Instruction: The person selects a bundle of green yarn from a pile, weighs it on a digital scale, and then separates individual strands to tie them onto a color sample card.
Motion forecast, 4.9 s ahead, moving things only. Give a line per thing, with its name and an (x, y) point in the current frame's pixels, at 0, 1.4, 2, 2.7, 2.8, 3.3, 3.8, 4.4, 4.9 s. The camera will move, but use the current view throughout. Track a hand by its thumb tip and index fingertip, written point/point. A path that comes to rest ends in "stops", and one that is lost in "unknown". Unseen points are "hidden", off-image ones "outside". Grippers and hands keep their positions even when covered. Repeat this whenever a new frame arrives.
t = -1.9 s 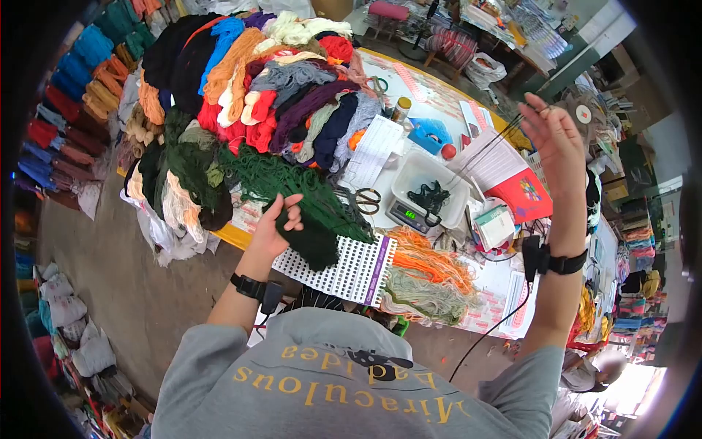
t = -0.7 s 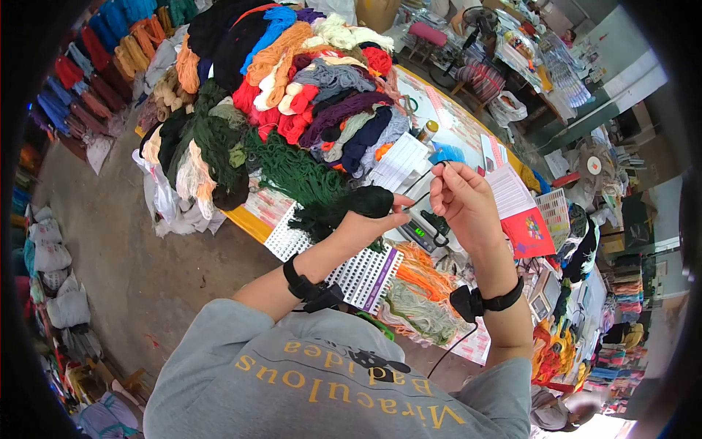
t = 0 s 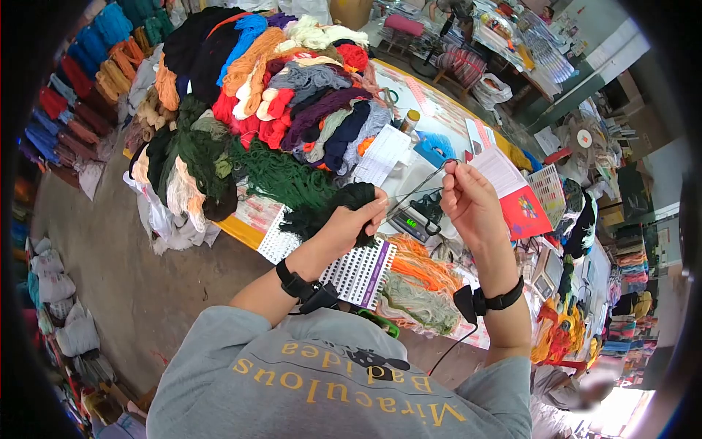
large dark green yarn hank: (346, 204) (353, 235) (374, 238) (390, 234) (392, 232) (376, 224) (316, 243) (322, 235) (335, 223)
left hand: (384, 201)/(384, 206) (365, 200)/(395, 202) (384, 200)/(418, 205) (410, 213)/(437, 218) (411, 211)/(435, 216) (394, 201)/(412, 208) (261, 225)/(264, 228) (283, 196)/(295, 193) (306, 179)/(330, 176)
right hand: (463, 168)/(449, 168) (467, 225)/(452, 206) (433, 255)/(431, 233) (417, 242)/(415, 240) (423, 239)/(420, 240) (426, 240)/(422, 246) (605, 146)/(595, 138) (515, 156)/(509, 153) (438, 240)/(440, 237)

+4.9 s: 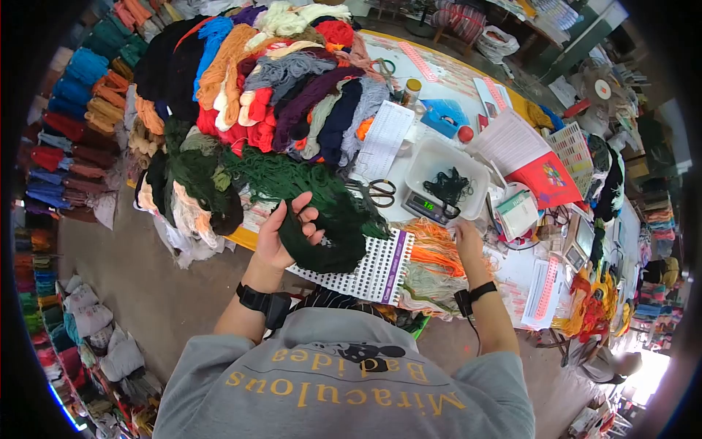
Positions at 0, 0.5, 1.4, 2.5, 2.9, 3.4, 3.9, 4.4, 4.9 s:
large dark green yarn hank: (324, 247) (333, 235) (350, 242) (378, 276) (388, 273) (392, 266) (372, 278) (278, 214) (292, 236)
small bunch of dark green yarn strands: (448, 188) (448, 188) (449, 190) (411, 280) (424, 280) (434, 278) (474, 259) (493, 284) (530, 248)
left hand: (284, 202)/(308, 194) (293, 196)/(307, 202) (334, 194)/(352, 206) (401, 265)/(430, 263) (422, 275)/(438, 265) (429, 280)/(438, 253) (354, 233)/(354, 244) (187, 172)/(193, 169) (270, 191)/(283, 201)
right hand: (456, 228)/(458, 224) (439, 236)/(446, 223) (450, 221)/(455, 223) (422, 287)/(421, 287) (426, 290)/(424, 284) (441, 285)/(434, 287) (538, 263)/(531, 262) (566, 302)/(566, 300) (611, 253)/(606, 250)

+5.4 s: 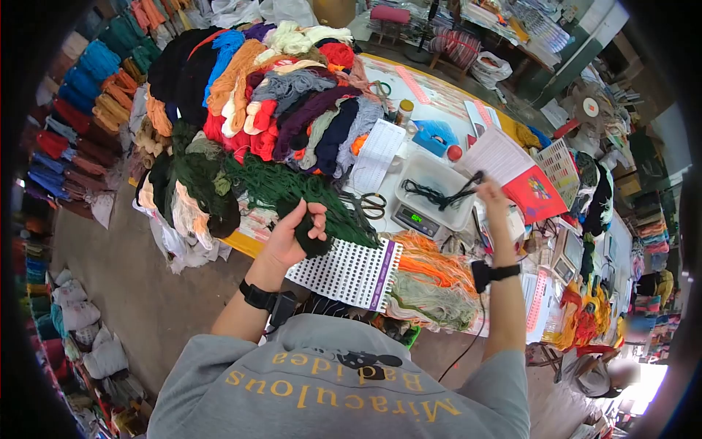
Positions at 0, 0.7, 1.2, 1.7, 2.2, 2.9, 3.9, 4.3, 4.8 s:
large dark green yarn hank: (307, 233) (339, 221) (331, 227) (334, 222) (329, 221) (316, 220) (343, 230) (343, 242) (347, 246)
small bunch of dark green yarn strands: (439, 196) (431, 193) (431, 193) (431, 193) (431, 193) (431, 193) (398, 215) (386, 216) (392, 247)
left hand: (301, 199)/(319, 209) (381, 224)/(394, 231) (361, 214)/(379, 222) (362, 211)/(378, 220) (359, 209)/(375, 217) (317, 193)/(345, 203) (362, 204)/(393, 205) (380, 237)/(405, 247) (380, 237)/(404, 243)
right hand: (481, 188)/(479, 189) (379, 242)/(377, 240) (383, 242)/(380, 245) (391, 241)/(388, 247) (388, 240)/(382, 246) (433, 233)/(437, 229) (382, 268)/(387, 272) (385, 263)/(387, 255) (402, 268)/(398, 268)

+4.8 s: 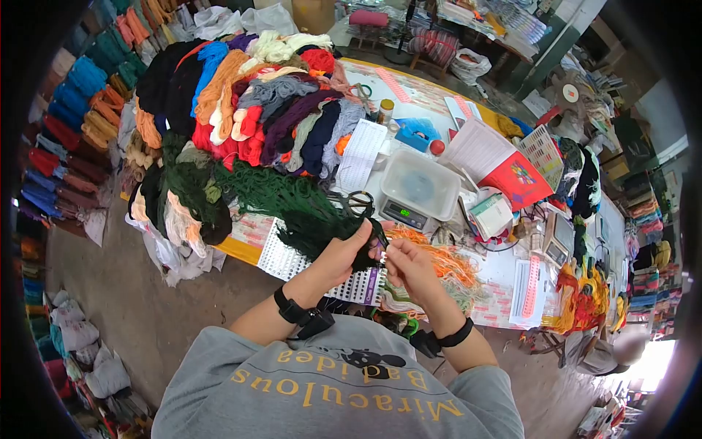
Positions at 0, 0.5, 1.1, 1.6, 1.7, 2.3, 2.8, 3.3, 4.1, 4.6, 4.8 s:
large dark green yarn hank: (335, 233) (343, 234) (294, 228) (253, 211) (266, 214) (293, 214) (303, 205) (319, 215) (311, 216) (306, 234) (287, 247)
small bunch of dark green yarn strands: (378, 230) (394, 236) (454, 256) (476, 269) (479, 247) (439, 179) (419, 183) stops
left hand: (366, 220)/(389, 227) (377, 223)/(395, 232) (214, 179)/(217, 186) (222, 167)/(235, 162) (248, 171)/(260, 172) (286, 182)/(304, 183) (325, 193)/(340, 205) (355, 211)/(373, 218) (340, 204)/(359, 207) (275, 223)/(276, 235) (243, 242)/(247, 248)
right hand: (390, 250)/(386, 251) (405, 247)/(403, 255) (525, 268)/(521, 268) (532, 244)/(525, 243) (547, 221)/(540, 219) (493, 148)/(486, 150) (421, 217)/(423, 211) (360, 231)/(359, 232) (381, 234)/(377, 242) (469, 135)/(458, 141) (531, 92)/(522, 90)

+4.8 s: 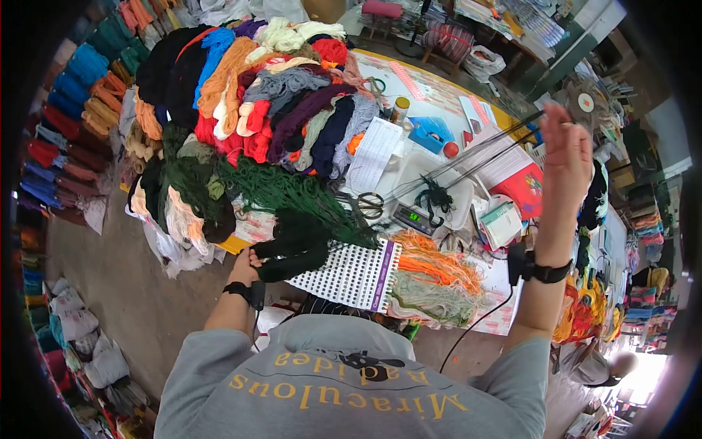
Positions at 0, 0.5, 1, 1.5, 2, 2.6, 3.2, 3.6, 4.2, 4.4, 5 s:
large dark green yarn hank: (294, 250) (288, 250) (291, 234) (312, 227) (332, 226) (319, 229) (318, 228) (320, 228) (325, 249) (326, 253) (324, 260)
small bunch of dark green yarn strands: (434, 198) (434, 198) (434, 198) (434, 198) (434, 198) (434, 198) (436, 196) (445, 198) (386, 273) (389, 285) (389, 299)
left hand: (248, 244)/(252, 251) (228, 241)/(239, 247) (248, 210)/(263, 213) (303, 196)/(326, 203) (329, 193)/(344, 205) (310, 195)/(326, 206) (314, 199)/(328, 211) (353, 214)/(370, 228) (375, 251)/(375, 255) (371, 250)/(375, 253) (366, 256)/(374, 260)
right hand: (576, 131)/(568, 127) (624, 135)/(617, 126) (589, 133)/(581, 128) (442, 218)/(444, 217) (436, 258)/(438, 253) (425, 249)/(428, 241) (422, 231)/(430, 223) (437, 223)/(440, 222) (390, 263)/(384, 267) (395, 266)/(391, 275) (401, 265)/(396, 270)

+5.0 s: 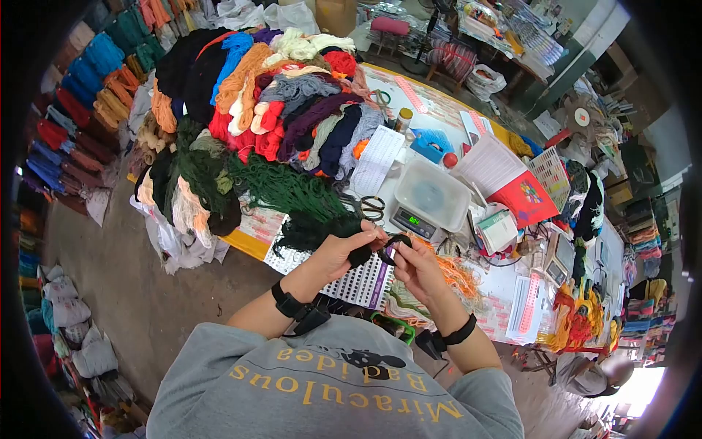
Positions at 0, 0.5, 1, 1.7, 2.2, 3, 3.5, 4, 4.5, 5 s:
large dark green yarn hank: (332, 233) (336, 237) (342, 240) (352, 234) (353, 252) (241, 205) (296, 217) (291, 207) (294, 193) (288, 194)
small bunch of dark green yarn strands: (395, 246) (410, 229) (379, 245) (391, 240) (422, 244) (478, 300) (511, 214) (430, 201) stops
left hand: (371, 230)/(378, 235) (361, 216)/(387, 210) (356, 213)/(388, 223) (373, 213)/(403, 221) (350, 224)/(347, 234) (200, 158)/(213, 148) (267, 179)/(277, 182) (259, 178)/(268, 181) (265, 166)/(273, 169) (257, 168)/(264, 172)
right hand: (402, 242)/(398, 247) (422, 221)/(416, 228) (393, 251)/(394, 244) (406, 241)/(404, 244) (468, 236)/(463, 238) (538, 288)/(534, 287) (604, 206)/(596, 202) (444, 212)/(446, 211) (383, 243)/(381, 236) (407, 241)/(409, 233)

